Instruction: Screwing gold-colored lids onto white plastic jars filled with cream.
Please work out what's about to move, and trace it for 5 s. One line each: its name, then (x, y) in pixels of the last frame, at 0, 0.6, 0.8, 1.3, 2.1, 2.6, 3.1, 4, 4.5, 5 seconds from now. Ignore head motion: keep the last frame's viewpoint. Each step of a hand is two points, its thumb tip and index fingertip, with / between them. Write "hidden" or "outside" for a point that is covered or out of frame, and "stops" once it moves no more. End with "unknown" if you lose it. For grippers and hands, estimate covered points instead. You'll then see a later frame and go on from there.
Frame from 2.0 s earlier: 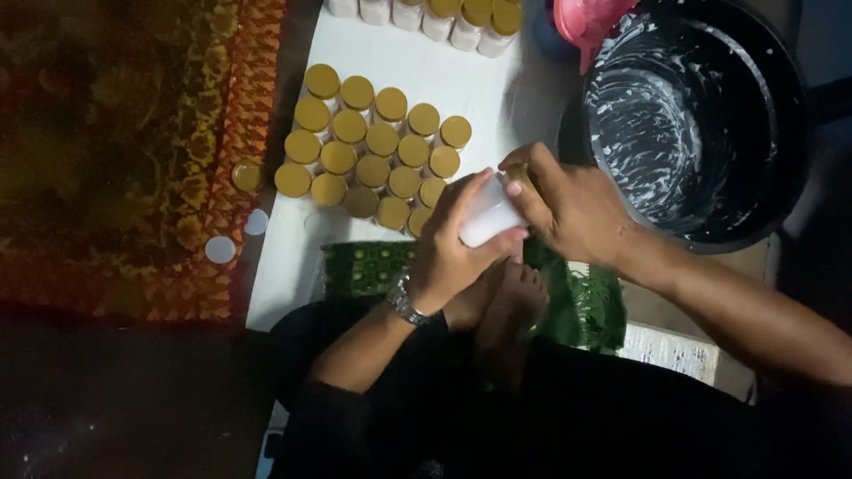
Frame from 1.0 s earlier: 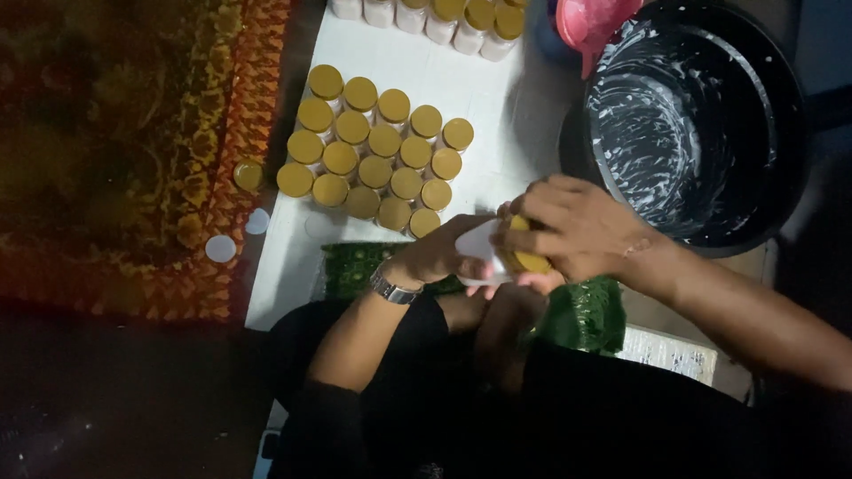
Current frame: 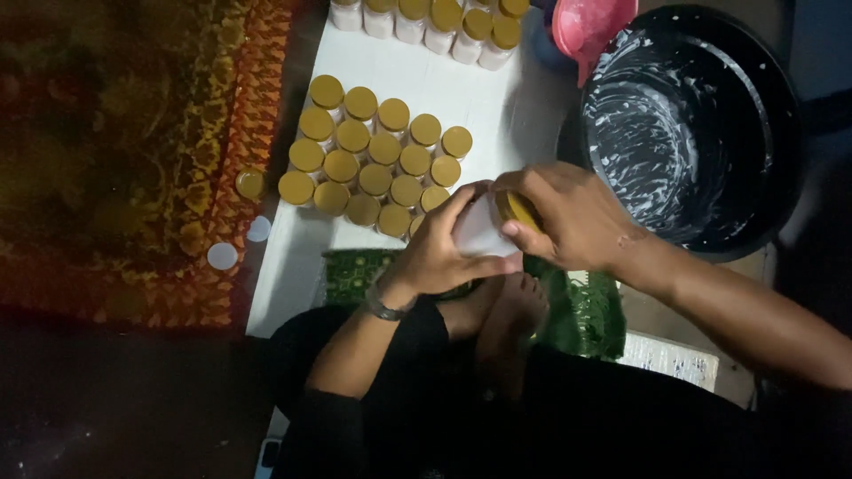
white cream jar with gold lid: (490, 224) (506, 219) (500, 245) (499, 235) (503, 219) (502, 230) (500, 256) (503, 220) (506, 254) (502, 237)
left hand: (513, 273)/(503, 191) (527, 270)/(517, 190) (494, 244)/(516, 240) (463, 220)/(511, 200) (524, 257)/(507, 198) (526, 275)/(516, 218) (487, 266)/(512, 263) (528, 260)/(506, 199) (508, 270)/(523, 261) (484, 202)/(525, 214)
right hand: (505, 227)/(502, 186) (524, 216)/(512, 180) (515, 266)/(506, 218) (514, 248)/(519, 208) (520, 215)/(523, 187) (521, 244)/(533, 208) (528, 280)/(512, 236) (516, 220)/(526, 198) (528, 258)/(516, 225) (530, 239)/(516, 203)

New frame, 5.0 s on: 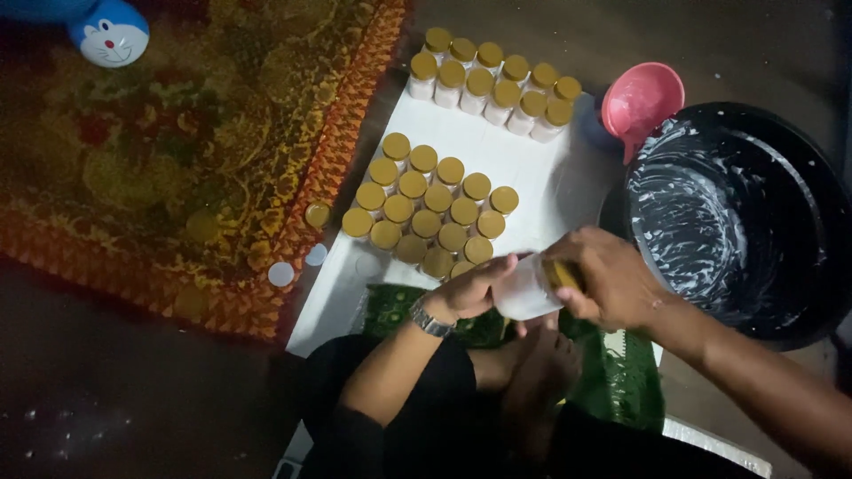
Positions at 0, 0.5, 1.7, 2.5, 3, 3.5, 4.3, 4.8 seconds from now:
white cream jar with gold lid: (532, 286) (532, 275) (533, 276) (531, 256) (505, 236) (430, 115) (413, 141) (413, 141)
gold jar lid: (423, 65) (423, 65) (423, 65) (423, 65) (423, 65) (423, 65) (423, 65) (439, 73)
left hand: (518, 251)/(556, 268) (557, 303)/(540, 260) (551, 300)/(548, 265) (556, 296)/(538, 218) (535, 260)/(506, 205) (306, 207)/(306, 189) (311, 195)/(327, 190) (334, 199)/(344, 196)
right hand: (559, 291)/(548, 257) (554, 264)/(544, 241) (553, 270)/(548, 240) (564, 243)/(552, 222) (530, 213)/(522, 206) (424, 107)/(440, 89) (419, 84)/(418, 50) (433, 93)/(430, 73)

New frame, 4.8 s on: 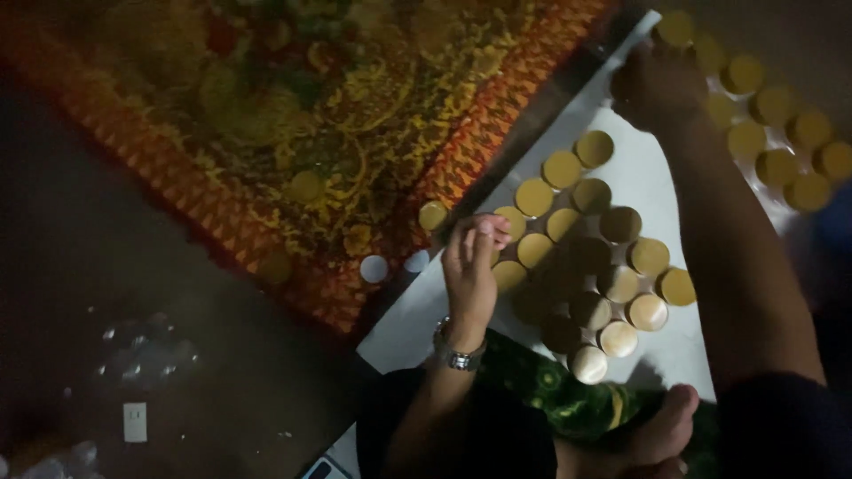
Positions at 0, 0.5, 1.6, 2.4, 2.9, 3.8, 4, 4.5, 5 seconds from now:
white plastic cream jar: (637, 99) (670, 125) outside (675, 409) (701, 439) (710, 468) outside outside outside
gold jar lid: (656, 81) (689, 106) outside outside outside (752, 464) outside outside outside
left hand: (488, 229)/(500, 224) (545, 246)/(532, 226) outside/(737, 473) (686, 453)/(704, 383) outside/(732, 415) outside/(739, 444) outside outside outside
right hand: (622, 92)/(630, 66) (664, 137)/(686, 82) outside/(748, 467) outside/(732, 430) outside/(752, 450) outside/(762, 440) outside/(712, 462) outside outside/(722, 467)

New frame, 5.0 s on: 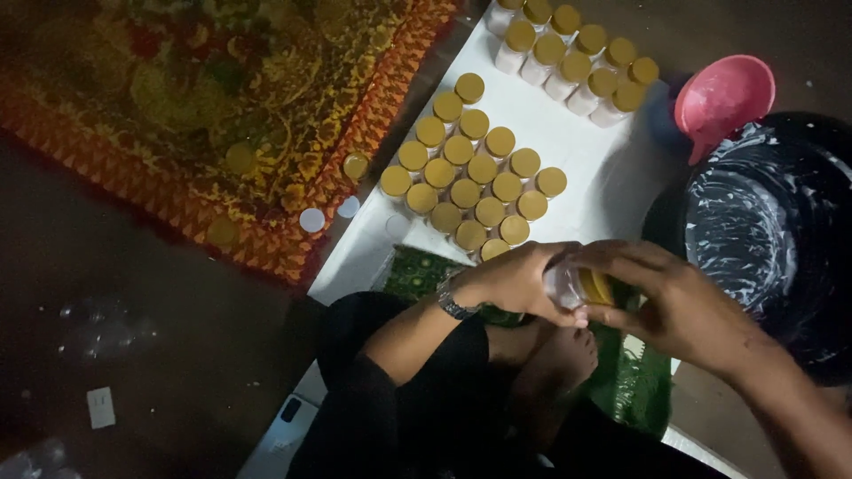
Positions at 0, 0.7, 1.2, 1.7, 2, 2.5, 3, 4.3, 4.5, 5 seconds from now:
white plastic cream jar: (564, 283) (554, 296) (555, 298) (560, 286) (559, 280) (562, 282) (563, 295) (566, 274) (566, 273) (569, 281)
gold jar lid: (596, 283) (586, 294) (586, 299) (591, 286) (592, 271) (595, 272) (596, 294) (596, 270) (595, 265) (601, 273)
left hand: (571, 326)/(585, 276) (546, 335)/(568, 317) (550, 338)/(586, 311) (573, 325)/(584, 267) (575, 322)/(587, 266) (577, 323)/(585, 267) (565, 336)/(597, 288) (592, 310)/(579, 253) (585, 299)/(582, 239) (590, 319)/(592, 254)
right hand: (599, 320)/(575, 262) (604, 346)/(576, 269) (624, 344)/(581, 288) (625, 321)/(587, 270) (599, 308)/(599, 243) (606, 324)/(589, 243) (632, 328)/(581, 276) (607, 308)/(587, 242) (580, 290)/(611, 259) (620, 268)/(600, 234)

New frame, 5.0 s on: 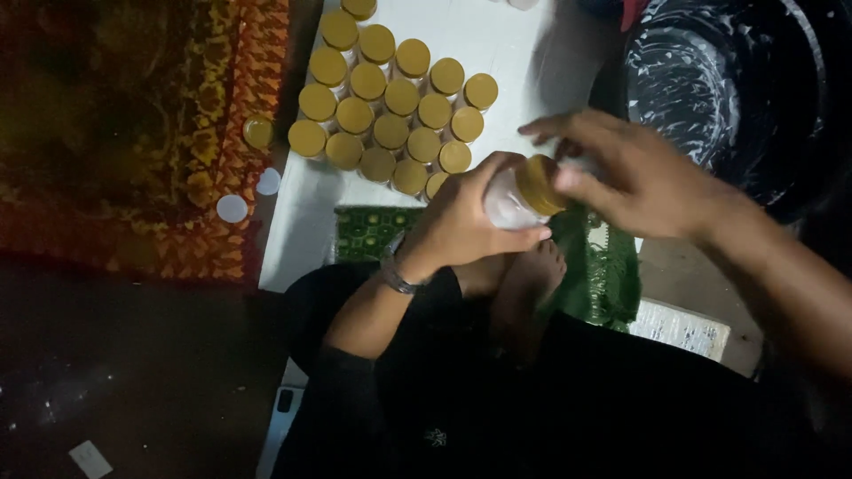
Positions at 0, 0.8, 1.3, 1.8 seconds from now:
white plastic cream jar: (510, 201) (507, 212) (501, 216) (500, 203)
gold jar lid: (542, 185) (526, 168) (521, 168) (513, 159)
left hand: (539, 237)/(530, 164) (511, 217)/(541, 196) (502, 211)/(540, 199) (519, 212)/(523, 149)
right hand: (559, 177)/(535, 137) (565, 162)/(525, 139) (553, 184)/(515, 151) (539, 195)/(513, 153)

